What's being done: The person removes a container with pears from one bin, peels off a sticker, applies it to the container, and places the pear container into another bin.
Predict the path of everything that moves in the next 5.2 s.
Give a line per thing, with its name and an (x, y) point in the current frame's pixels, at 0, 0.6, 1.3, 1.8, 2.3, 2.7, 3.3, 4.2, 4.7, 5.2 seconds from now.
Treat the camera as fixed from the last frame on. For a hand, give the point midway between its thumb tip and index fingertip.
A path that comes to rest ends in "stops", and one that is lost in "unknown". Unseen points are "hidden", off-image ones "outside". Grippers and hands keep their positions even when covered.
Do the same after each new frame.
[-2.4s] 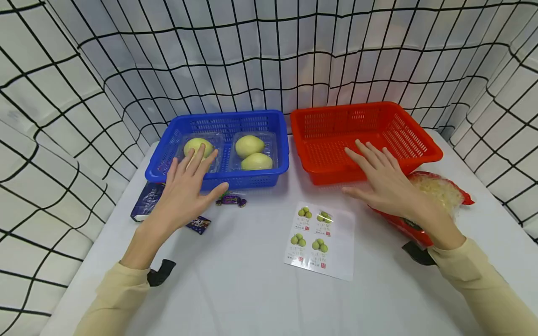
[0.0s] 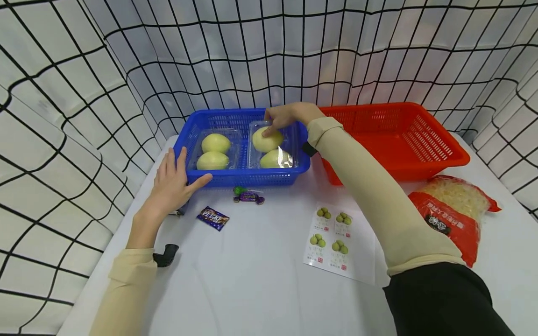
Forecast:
clear plastic box of two pears: (272, 147) (275, 137) (319, 201) (327, 271) (321, 267) stops
white pear label sticker: (343, 224) (343, 224) (343, 224) (343, 224) (343, 224) (343, 224) (347, 220) (324, 246) (318, 251) (318, 254)
right hand: (254, 129) (266, 116) (317, 164) (303, 225) (294, 222) (324, 210) (339, 213) (317, 239) (308, 244) (305, 246)

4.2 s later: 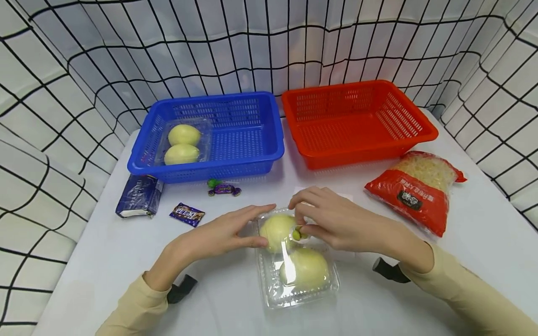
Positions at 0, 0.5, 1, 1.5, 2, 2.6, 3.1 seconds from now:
white pear label sticker: (298, 237) (292, 242) (293, 245) stops
right hand: (291, 230) (283, 236) (280, 239) (283, 248) (284, 257) (300, 257) (298, 226)

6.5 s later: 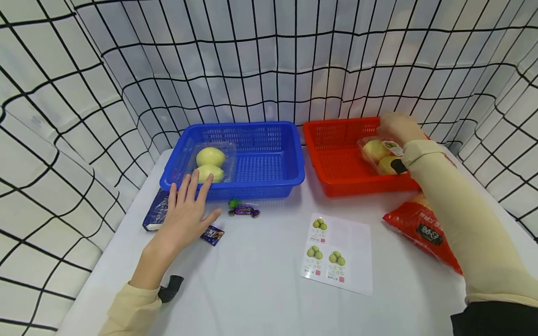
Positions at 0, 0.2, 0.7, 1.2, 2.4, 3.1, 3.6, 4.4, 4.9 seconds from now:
clear plastic box of two pears: (210, 165) (210, 165) (210, 165) (208, 164) (256, 126) (304, 277) (301, 295) stops
left hand: (207, 191) (189, 181) (164, 176) (163, 178) (167, 176) (169, 175) (167, 173) (254, 236) (272, 257)
right hand: (369, 133) (334, 123) (221, 133) (205, 148) (256, 113) (299, 241) (286, 255) (311, 220) (314, 218)

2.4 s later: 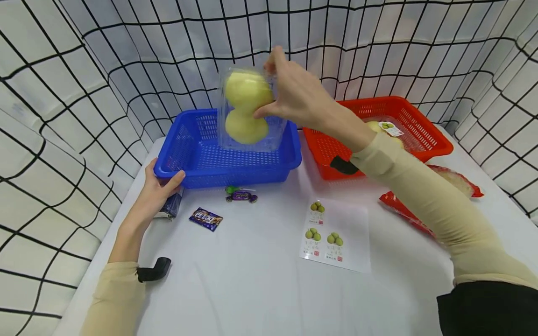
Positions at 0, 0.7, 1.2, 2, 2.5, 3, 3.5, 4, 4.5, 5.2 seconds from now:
clear plastic box of two pears: (249, 108) (302, 260) (300, 279) stops
white pear label sticker: (316, 213) (316, 213) (316, 213) (316, 213) (313, 210) (326, 206) (308, 272) (305, 273) (307, 278) (312, 285)
left hand: (160, 165) (162, 164) (159, 162) (251, 223) (270, 243) (269, 243) (271, 242) (271, 241) (268, 237) (214, 181)
right hand: (248, 96) (297, 226) (283, 240) (308, 205) (311, 203) (327, 201) (293, 248) (295, 261) (294, 244) (292, 239)

